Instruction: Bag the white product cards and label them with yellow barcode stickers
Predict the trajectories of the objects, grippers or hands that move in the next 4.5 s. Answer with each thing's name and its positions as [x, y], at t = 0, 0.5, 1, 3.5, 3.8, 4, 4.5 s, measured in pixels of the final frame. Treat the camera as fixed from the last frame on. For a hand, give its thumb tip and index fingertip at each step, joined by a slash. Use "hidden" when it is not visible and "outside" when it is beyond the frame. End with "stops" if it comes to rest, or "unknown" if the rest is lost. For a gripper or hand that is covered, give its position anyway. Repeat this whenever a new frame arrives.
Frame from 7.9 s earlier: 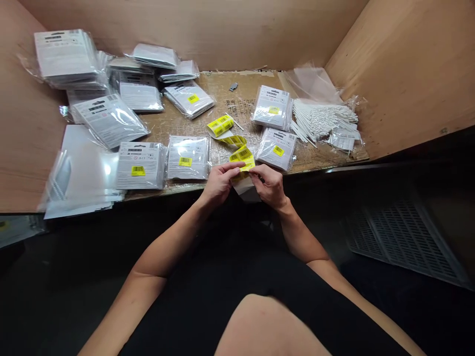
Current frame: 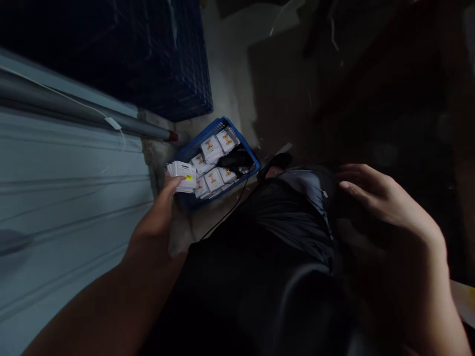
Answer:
right hand: [340, 184]/[336, 171] [384, 239]/[380, 206] unknown

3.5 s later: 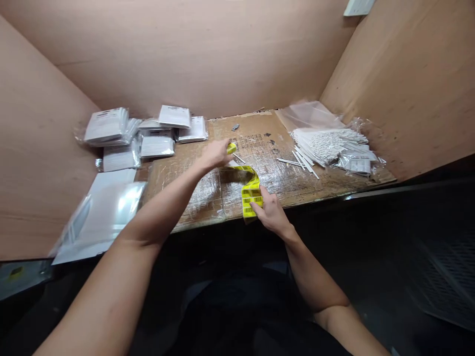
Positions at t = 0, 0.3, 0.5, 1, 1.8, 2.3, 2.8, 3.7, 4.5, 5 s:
strip of yellow barcode stickers: [250, 188] [259, 179] [253, 178] [256, 165] [257, 166] [251, 171] [256, 172] [247, 165] [257, 168] [245, 151]
bagged pack of white cards: [174, 116] [174, 116] [174, 116] [173, 113] [220, 184] [214, 187] stops
yellow barcode sticker: hidden hidden hidden hidden hidden hidden [268, 198] [221, 189] stops
yellow barcode sticker: hidden hidden hidden hidden hidden hidden hidden hidden [270, 192] [184, 186]
left hand: [230, 156]/[229, 146] [241, 138]/[237, 131] [259, 139]/[253, 132] [189, 129]/[192, 111] [225, 211]/[224, 189] [260, 204]/[259, 189] [265, 202]/[263, 188] [260, 210]/[264, 199] [263, 194]/[266, 190] [267, 203]/[268, 200]
right hand: [251, 200]/[251, 189] [265, 189]/[268, 174] [263, 186]/[270, 168] [267, 183]/[268, 179] [270, 188]/[269, 182] [264, 208]/[265, 201] [267, 203]/[267, 201] [243, 170]/[248, 164] [274, 198]/[270, 197] [183, 184]/[189, 184]

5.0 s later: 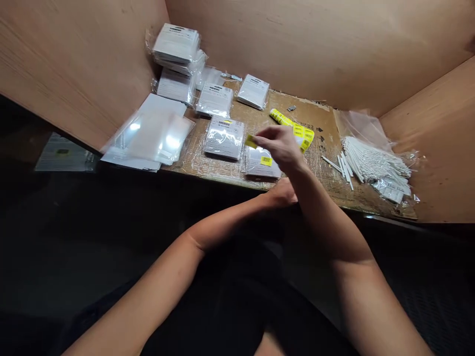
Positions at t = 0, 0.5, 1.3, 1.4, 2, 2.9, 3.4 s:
strip of yellow barcode stickers: [301, 136] [293, 163] [322, 148] [320, 144] [298, 131] [293, 124] [292, 128]
yellow barcode sticker: [251, 141] [227, 139] stops
yellow barcode sticker: hidden hidden [318, 167] [317, 160] [316, 96] [255, 89] [255, 89]
yellow barcode sticker: hidden hidden hidden hidden [292, 143] [288, 128] [290, 126]
left hand: [305, 190]/[307, 188] [300, 188]/[301, 185] [313, 170]/[329, 167] [316, 159]/[328, 159] [297, 132]/[296, 130] [292, 132]/[293, 125] [289, 135]/[298, 125]
right hand: [252, 139]/[255, 142] [268, 124]/[270, 123] [320, 174]/[312, 171] [321, 168]/[314, 164] [319, 95]/[318, 101] [281, 88]/[282, 91] [295, 130]/[295, 132]

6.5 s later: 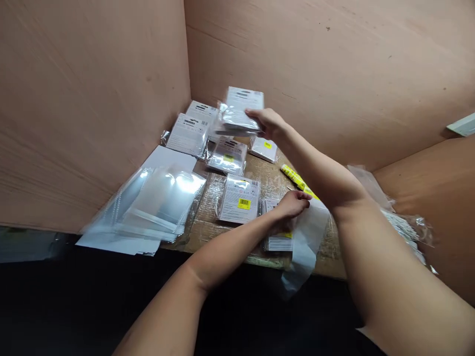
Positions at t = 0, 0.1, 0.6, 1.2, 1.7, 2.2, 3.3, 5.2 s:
strip of yellow barcode stickers: hidden [316, 197] [318, 198] [325, 206] [335, 214] [332, 216] [326, 207] [312, 204]
bagged pack of white cards: hidden [271, 130] [300, 146] [294, 155] stops
bagged pack of white cards: hidden [259, 148] [267, 166] stops
yellow barcode sticker: hidden hidden hidden hidden hidden [349, 230] [316, 164] [295, 159]

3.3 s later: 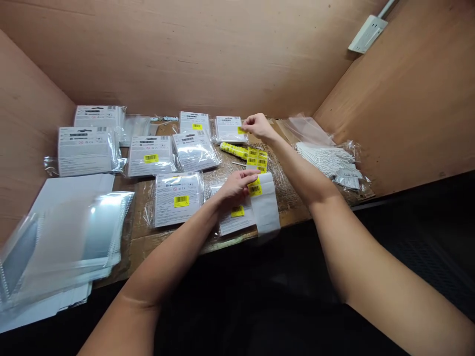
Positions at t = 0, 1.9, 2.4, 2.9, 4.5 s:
bagged pack of white cards: [88, 150] [88, 150] [119, 152] [152, 153] [185, 169]
yellow barcode sticker: [242, 130] [228, 131] [228, 131] hidden hidden
yellow barcode sticker: hidden [254, 190] [253, 189] [253, 188] [193, 169]
left hand: [264, 175]/[264, 173] [257, 183]/[262, 174] unknown
right hand: [242, 129]/[245, 129] [198, 149]/[205, 144] unknown

